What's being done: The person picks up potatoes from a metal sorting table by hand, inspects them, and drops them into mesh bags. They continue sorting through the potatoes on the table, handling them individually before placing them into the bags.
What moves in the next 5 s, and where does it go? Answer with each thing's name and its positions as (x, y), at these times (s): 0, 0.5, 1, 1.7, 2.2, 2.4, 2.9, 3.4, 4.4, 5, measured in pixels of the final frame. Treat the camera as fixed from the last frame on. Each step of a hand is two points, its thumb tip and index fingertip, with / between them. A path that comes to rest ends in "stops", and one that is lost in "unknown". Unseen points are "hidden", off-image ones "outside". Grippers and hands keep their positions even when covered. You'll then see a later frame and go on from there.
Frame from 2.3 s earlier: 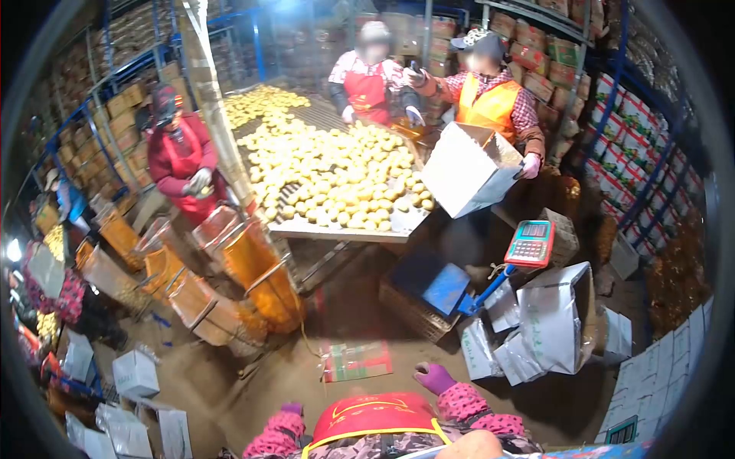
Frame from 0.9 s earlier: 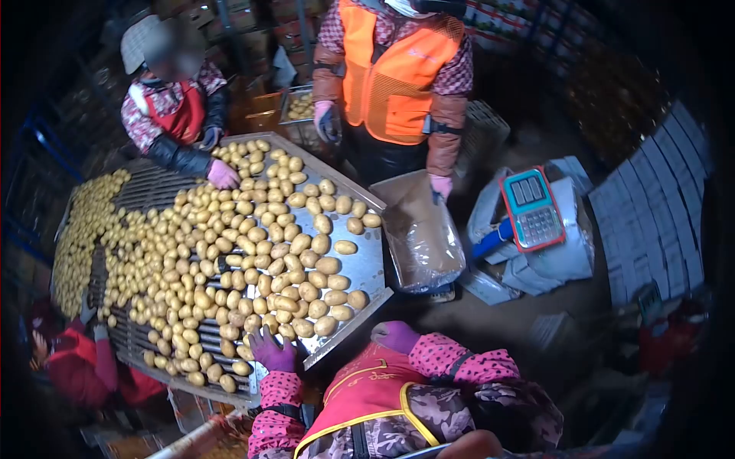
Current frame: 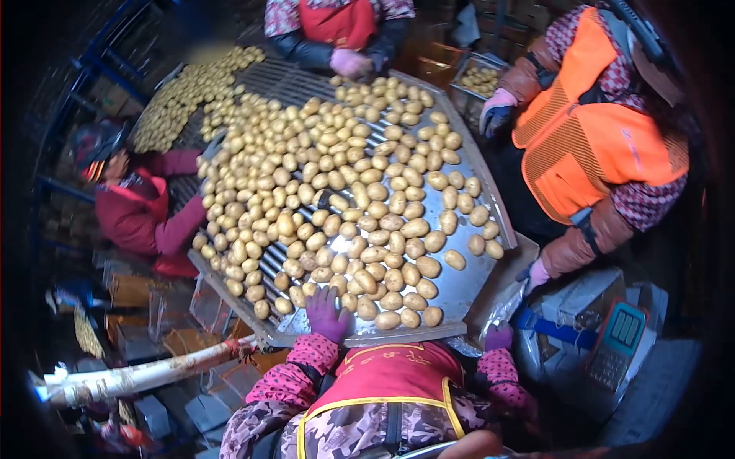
left hand: (346, 311)/(334, 288) (374, 304)/(368, 274) (413, 284)/(415, 255) (355, 298)/(343, 274) (334, 313)/(324, 291) (321, 318)/(306, 292) (319, 319)/(308, 298) (311, 310)/(319, 305) (292, 317)/(304, 309) (297, 318)/(311, 316)
right hand: (489, 326)/(498, 321) (445, 296)/(453, 279) (428, 274)/(435, 257) (379, 252)/(379, 227) (386, 305)/(387, 277) (405, 308)/(414, 281) (410, 319)/(413, 302) (362, 289)/(364, 272) (316, 332)/(310, 309) (400, 301)/(397, 280)

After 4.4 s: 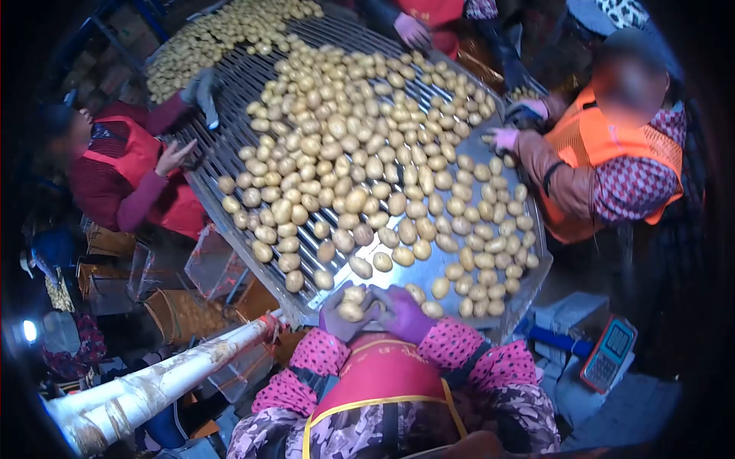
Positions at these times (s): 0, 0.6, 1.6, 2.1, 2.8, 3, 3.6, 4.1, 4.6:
handful of round yellow potatoes: (353, 304) (350, 312) (350, 311) (333, 321) (302, 325) (283, 328) (319, 331) (319, 327) (300, 343)
brownish round potato: hidden hidden hidden hidden (334, 233) (328, 241) (322, 246) (339, 261) (378, 277)
left hand: (348, 295)/(357, 286) (347, 296)/(361, 295) (333, 296)/(357, 289) (327, 306)/(336, 296) (292, 316)/(292, 295) (272, 321)/(275, 295) (310, 321)/(322, 304) (310, 323)/(316, 300) (297, 329)/(309, 324)
right hand: (379, 313)/(376, 287) (455, 288)/(456, 268) (383, 275)/(382, 249) (348, 265)/(345, 239) (326, 242)/(310, 237) (317, 251)/(314, 234) (313, 255)/(313, 239) (323, 274)/(318, 250) (324, 290)/(305, 280)

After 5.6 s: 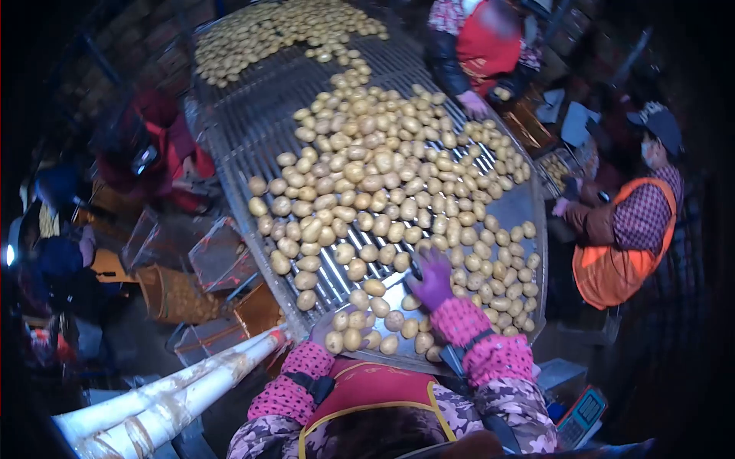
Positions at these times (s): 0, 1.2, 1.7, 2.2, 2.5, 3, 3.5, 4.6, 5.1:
handful of round yellow potatoes: (346, 332) (347, 332) (345, 331) (368, 333) (367, 331) (367, 330) (368, 332) (366, 337) (372, 343)
left hand: (335, 308)/(359, 305) (342, 314)/(360, 309) (339, 313)/(357, 307) (364, 312)/(373, 312) (360, 309)/(373, 308) (353, 307)/(367, 305) (352, 309)/(369, 307) (360, 319)/(375, 314) (367, 321)/(381, 317)
right hand: (409, 281)/(413, 258) (418, 340)/(429, 320) (446, 317)/(460, 296) (437, 268)/(449, 248) (406, 245)/(409, 222) (443, 236)/(458, 207) (415, 306)/(423, 279) stops

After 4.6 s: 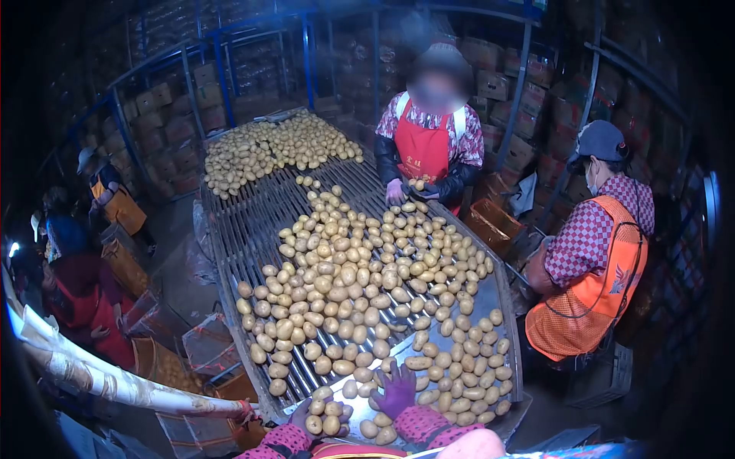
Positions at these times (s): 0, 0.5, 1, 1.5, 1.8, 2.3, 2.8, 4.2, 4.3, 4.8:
handful of round yellow potatoes: (324, 417) (325, 418) (327, 415) (324, 418) (326, 414) (328, 419) (326, 419) (323, 413) (322, 414) (274, 456)
left hand: (318, 401)/(332, 398) (320, 400)/(333, 398) (320, 397)/(336, 396) (311, 400)/(327, 398) (316, 395)/(333, 395) (323, 396)/(337, 399) (318, 398)/(336, 402) (316, 395)/(328, 393) (315, 398)/(328, 395) (264, 441)/(281, 435)
right hand: (373, 392)/(379, 373) (372, 394)/(378, 374) (368, 408)/(373, 388) (399, 320)/(405, 317) (429, 339)/(431, 340) outside outside (404, 367)/(401, 350) (401, 380)/(398, 362) (404, 384)/(408, 363)

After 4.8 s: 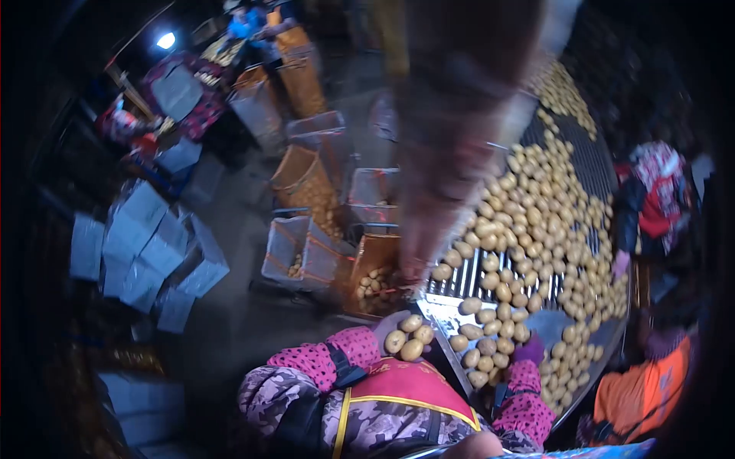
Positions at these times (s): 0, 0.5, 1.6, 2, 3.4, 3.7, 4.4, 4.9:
handful of round yellow potatoes: (409, 337) (350, 305) hidden hidden hidden hidden hidden hidden
handful of large oblong potatoes: hidden hidden (462, 360) (490, 355) (521, 351) (506, 349) (502, 360) (489, 341)
left hand: (416, 320)/(430, 322) (350, 287)/(361, 288) (470, 342)/(472, 354) (497, 337)/(500, 352) (523, 342)/(527, 350) (505, 361)/(520, 352) (510, 347)/(516, 352) (503, 327)/(506, 336)
right hand: (517, 345)/(533, 330) (464, 342)/(480, 325) (495, 384)/(514, 383) (517, 382)/(529, 375) (549, 372)/(553, 362) (558, 358)/(566, 356) (502, 370)/(514, 357) (525, 356)/(532, 342)

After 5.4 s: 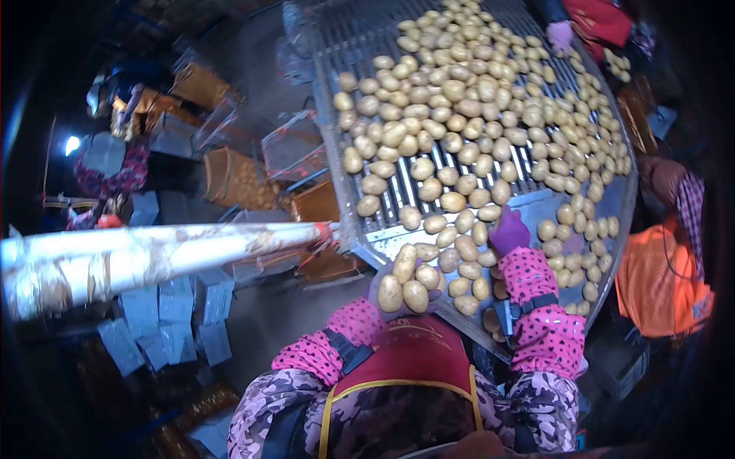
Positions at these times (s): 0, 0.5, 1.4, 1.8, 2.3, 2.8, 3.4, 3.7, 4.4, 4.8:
handful of large oblong potatoes: (405, 283) (297, 323) (275, 310) (282, 308) (260, 308) (263, 306) (290, 252) hidden hidden hidden
pair of yellow potatoes: hidden (512, 244) (486, 269) (366, 309) (311, 309) hidden hidden hidden hidden hidden
oval yellow potato: hidden hidden hidden hidden hidden hidden (362, 297) (402, 305) (438, 264) (430, 249)
left hand: (411, 267)/(431, 261) (303, 302)/(306, 318) (274, 295)/(280, 305) (278, 292)/(297, 290) (257, 301)/(273, 285) (260, 296)/(276, 283) (308, 274)/(306, 257) (322, 252)/(336, 257) (436, 241)/(453, 252) (425, 234)/(440, 236)
right hand: (489, 229)/(505, 206) (499, 243)/(525, 228) (472, 269)/(497, 259) (369, 298)/(366, 289) (311, 294)/(309, 284) (289, 283)/(295, 269) (351, 302)/(362, 287) (397, 301)/(407, 290) (495, 286)/(522, 273) (450, 266)/(469, 245)

